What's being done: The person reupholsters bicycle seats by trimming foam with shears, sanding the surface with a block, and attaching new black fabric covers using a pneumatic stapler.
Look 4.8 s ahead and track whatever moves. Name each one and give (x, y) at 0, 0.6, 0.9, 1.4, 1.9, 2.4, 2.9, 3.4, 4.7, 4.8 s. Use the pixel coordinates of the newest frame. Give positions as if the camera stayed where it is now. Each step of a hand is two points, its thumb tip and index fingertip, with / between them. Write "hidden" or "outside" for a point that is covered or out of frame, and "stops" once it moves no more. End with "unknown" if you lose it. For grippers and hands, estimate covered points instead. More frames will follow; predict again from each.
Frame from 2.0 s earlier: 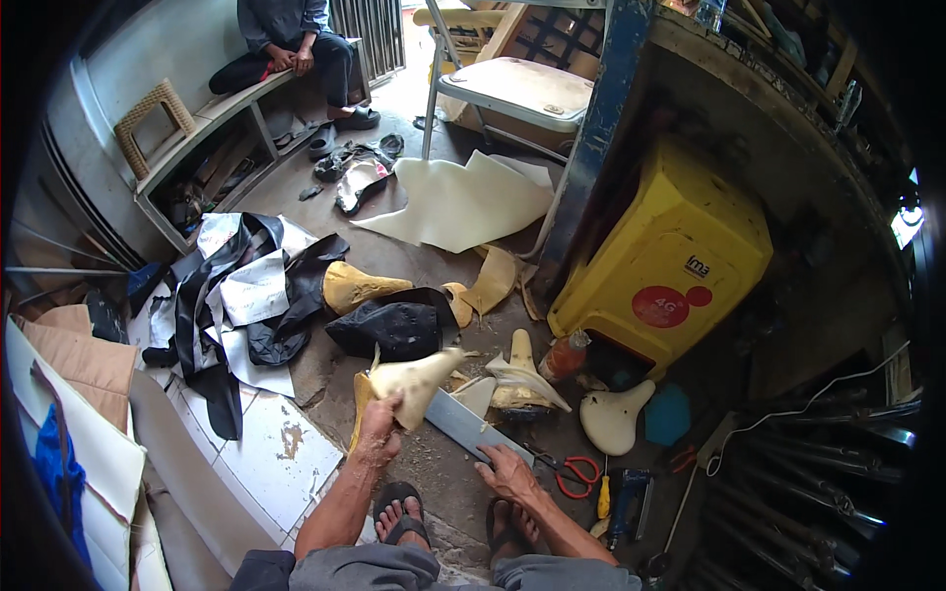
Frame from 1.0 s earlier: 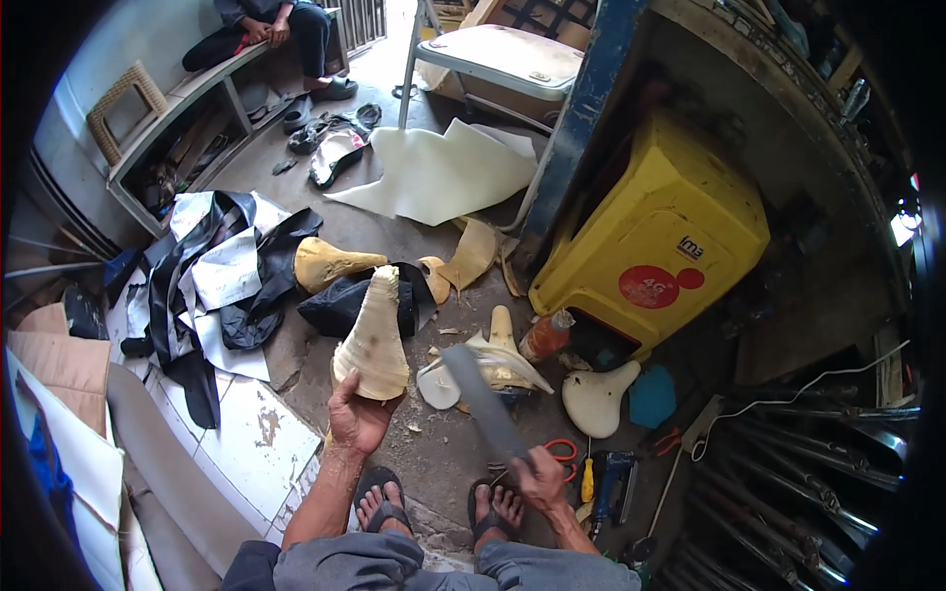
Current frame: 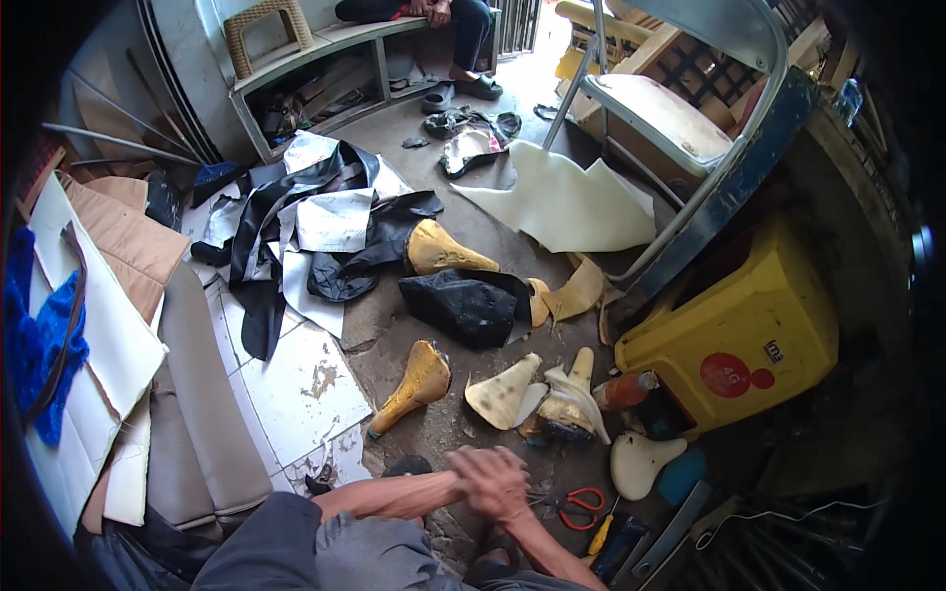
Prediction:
spotted cream foam saddle pad: (501, 393) (501, 393) (501, 393) (507, 384) (548, 348) stops
yellow foam saddle with teal tip: (415, 384) (415, 384) (415, 384) (369, 331) (366, 338) stops
bicycle saddle with black vinyl cover: (464, 306) (464, 306) (464, 306) (464, 306) (469, 303) (474, 400) (526, 330) (485, 425) (477, 428) (477, 426)
left hand: (526, 468)/(527, 468) (472, 373)/(473, 353) (423, 385)/(406, 333) (366, 377)/(344, 345) (436, 287)/(429, 296) (415, 411)/(427, 407) (428, 332)/(441, 314) (426, 404)/(449, 405) (484, 488)/(487, 468) (484, 474)/(495, 452)
right hand: (464, 482)/(462, 456) (524, 475)/(532, 460) (527, 472)/(534, 456) (471, 429)/(482, 403) (488, 465)/(488, 459) (502, 436)/(519, 424) (550, 397)/(556, 370) (511, 481)/(506, 458) (506, 459)/(513, 459) (507, 459)/(514, 458)

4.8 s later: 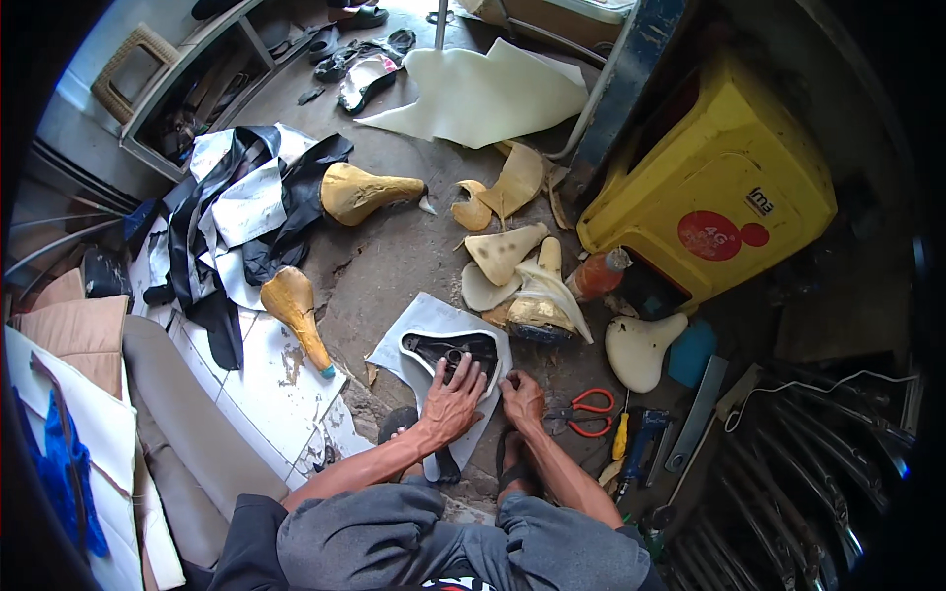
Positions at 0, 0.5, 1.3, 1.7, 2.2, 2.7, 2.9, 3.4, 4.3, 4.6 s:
bicycle saddle with black vinyl cover: (448, 359) (446, 359) (442, 358) (443, 358) (447, 349) (443, 330) stops
left hand: (478, 404)/(482, 378) (468, 404)/(478, 382) (469, 411)/(483, 390) (480, 418)/(484, 389) (462, 401)/(470, 390) (442, 398)/(441, 385) (446, 393)/(444, 383) (446, 388)/(446, 378) (444, 374)/(451, 365) (447, 377)/(455, 370)
right hand: (500, 379)/(508, 376) (499, 382)/(504, 381) (502, 404)/(490, 378) (500, 394)/(486, 373) (507, 389)/(488, 372) (488, 391)/(473, 377) (483, 389)/(474, 379) (476, 388)/(471, 373) (474, 360)/(471, 353) (475, 359)/(472, 349)

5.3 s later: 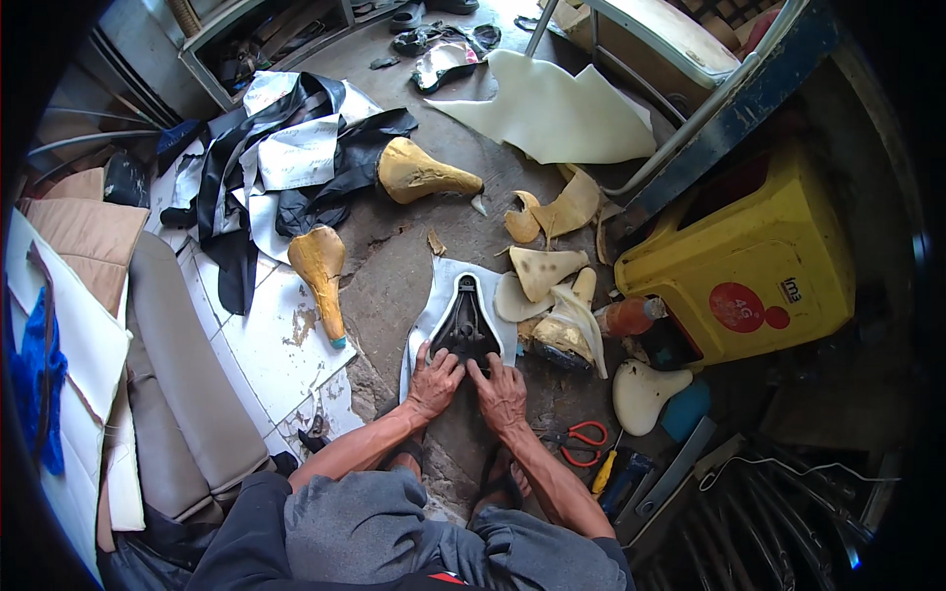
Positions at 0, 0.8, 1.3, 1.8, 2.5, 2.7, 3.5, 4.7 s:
bicycle saddle with black vinyl cover: (464, 328) (460, 344) (459, 345) (460, 343) (462, 345) (467, 346) (479, 341) (477, 339)
blue pneumatic stapler: (625, 480) (625, 480) (622, 473) (622, 472) (636, 475) (585, 450) (505, 391) (501, 381)
left hand: (456, 375)/(460, 366) (462, 396)/(460, 388) (461, 396)/(458, 389) (461, 396)/(459, 387) (466, 400)/(463, 391) (473, 399)/(469, 392) (480, 395)/(479, 392) (480, 394)/(476, 392)
right hand: (480, 382)/(474, 365) (554, 428)/(566, 412) (603, 479)/(630, 480) (604, 480)/(633, 476) (617, 479)/(631, 480) (574, 466)/(577, 469) (499, 408)/(513, 405) (497, 402)/(511, 403)

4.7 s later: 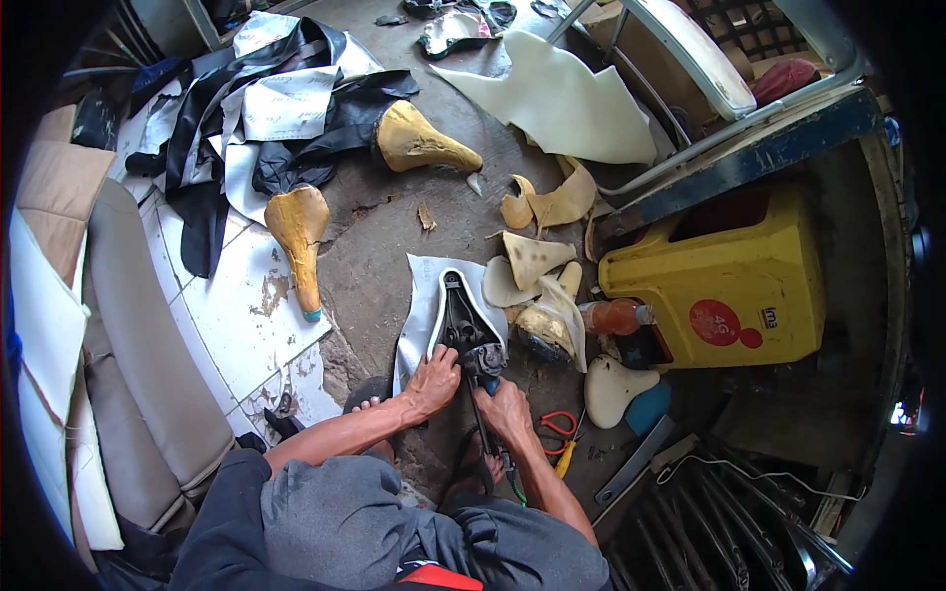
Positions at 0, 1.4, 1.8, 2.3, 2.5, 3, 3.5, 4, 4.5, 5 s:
bicycle saddle with black vinyl cover: (455, 321) (456, 319) (457, 321) (453, 323) (456, 321) (455, 321) (531, 320) (495, 348) (541, 355) (498, 453)
blue pneumatic stapler: (483, 368) (487, 372) (480, 370) (475, 375) (499, 384) (573, 459) hidden hidden hidden (612, 549)
left hand: (455, 377)/(450, 375) (450, 375)/(449, 371) (450, 378)/(446, 378) (445, 379)/(444, 376) (447, 379)/(446, 376) (461, 373)/(454, 359) (449, 340)/(475, 295) (415, 316)/(475, 304) (392, 286)/(460, 295) (569, 408)/(590, 306)
right hand: (478, 388)/(488, 389) (478, 389)/(488, 389) (472, 390)/(483, 394) (467, 394)/(478, 401) (487, 406)/(497, 415) (560, 470)/(583, 462) (460, 400)/(473, 323) (527, 328)/(560, 277) (629, 301)/(619, 273) (554, 395)/(545, 329)

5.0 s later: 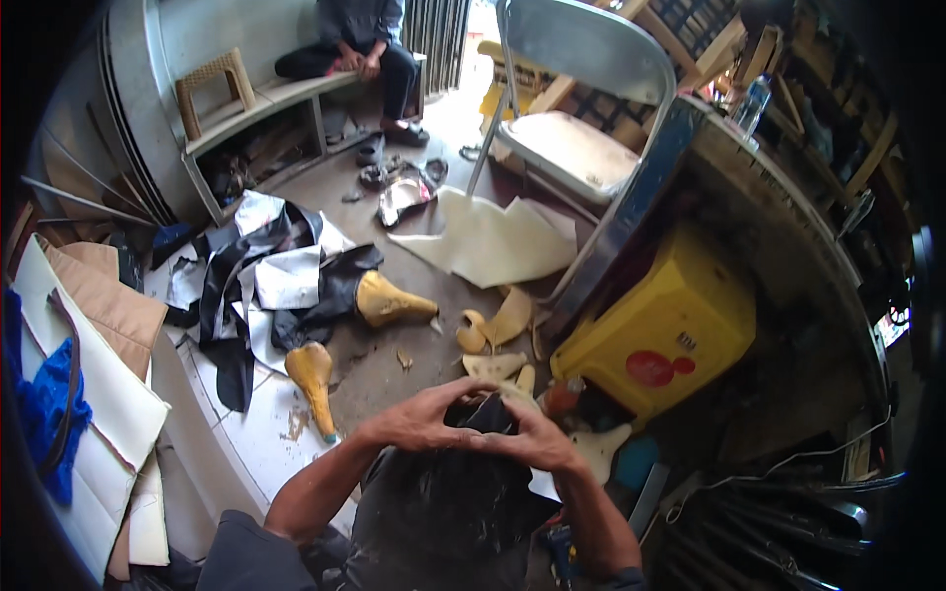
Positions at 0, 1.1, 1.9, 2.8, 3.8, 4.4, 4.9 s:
bicycle saddle with black vinyl cover: (451, 488) (477, 463) (498, 434) (484, 493) (515, 465) (500, 459) (485, 460)
left hand: (485, 446)/(495, 385) (503, 386)/(500, 376) (525, 346)/(498, 358) (508, 427)/(496, 404) (518, 499)/(500, 458) (546, 535)/(557, 497) (524, 527)/(543, 507)
right hand: (474, 440)/(473, 407) (514, 382)/(529, 372) (544, 349)/(567, 359) (504, 396)/(512, 372) (498, 487)/(548, 452) (550, 520)/(584, 493) (558, 520)/(568, 484)

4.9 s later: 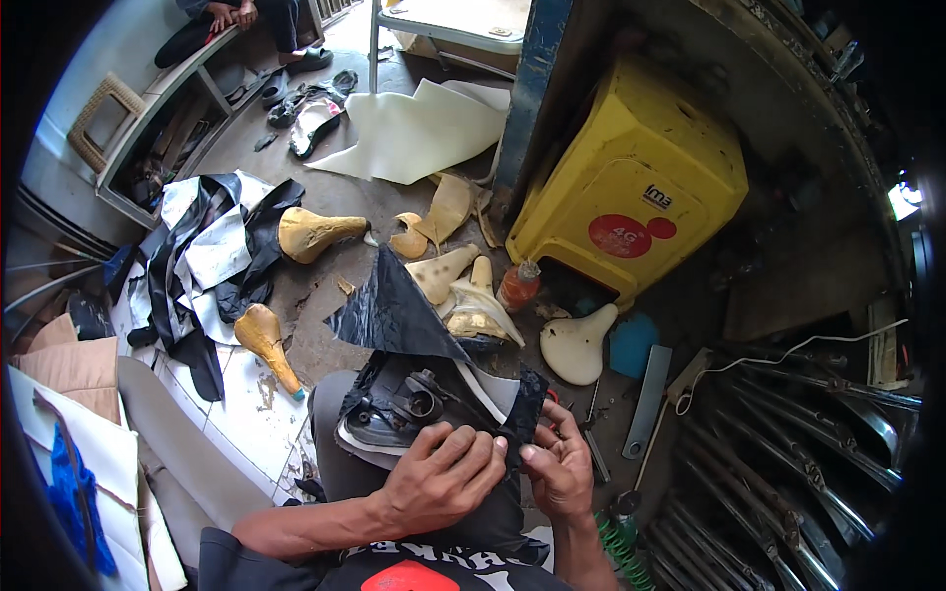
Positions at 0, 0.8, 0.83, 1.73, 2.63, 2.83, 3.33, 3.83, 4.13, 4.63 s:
bicycle saddle with black vinyl cover: (421, 393) (390, 383) (390, 382) (395, 385) (413, 385) (408, 383) (401, 370) (411, 371) (340, 371) (337, 392)
blue pneumatic stapler: (588, 451) (559, 454) (563, 452) (586, 441) (502, 493) (492, 499) (469, 498) (555, 477) (527, 520) (527, 520)
left hand: (483, 470)/(499, 444) (446, 451)/(456, 423) (444, 451)/(454, 424) (446, 463)/(450, 436) (457, 470)/(467, 442) (457, 465)/(468, 435) (445, 457)/(450, 438) (438, 463)/(447, 437) (303, 377)/(319, 354) (252, 376)/(277, 343)
right hand: (526, 453)/(536, 402) (556, 437)/(571, 411) (563, 444)/(583, 424) (580, 455)/(597, 450) (519, 516)/(531, 477) (510, 519)/(529, 474) (515, 513)/(528, 469) (562, 489)/(577, 477) (551, 457)/(576, 440) (381, 411)/(409, 336)

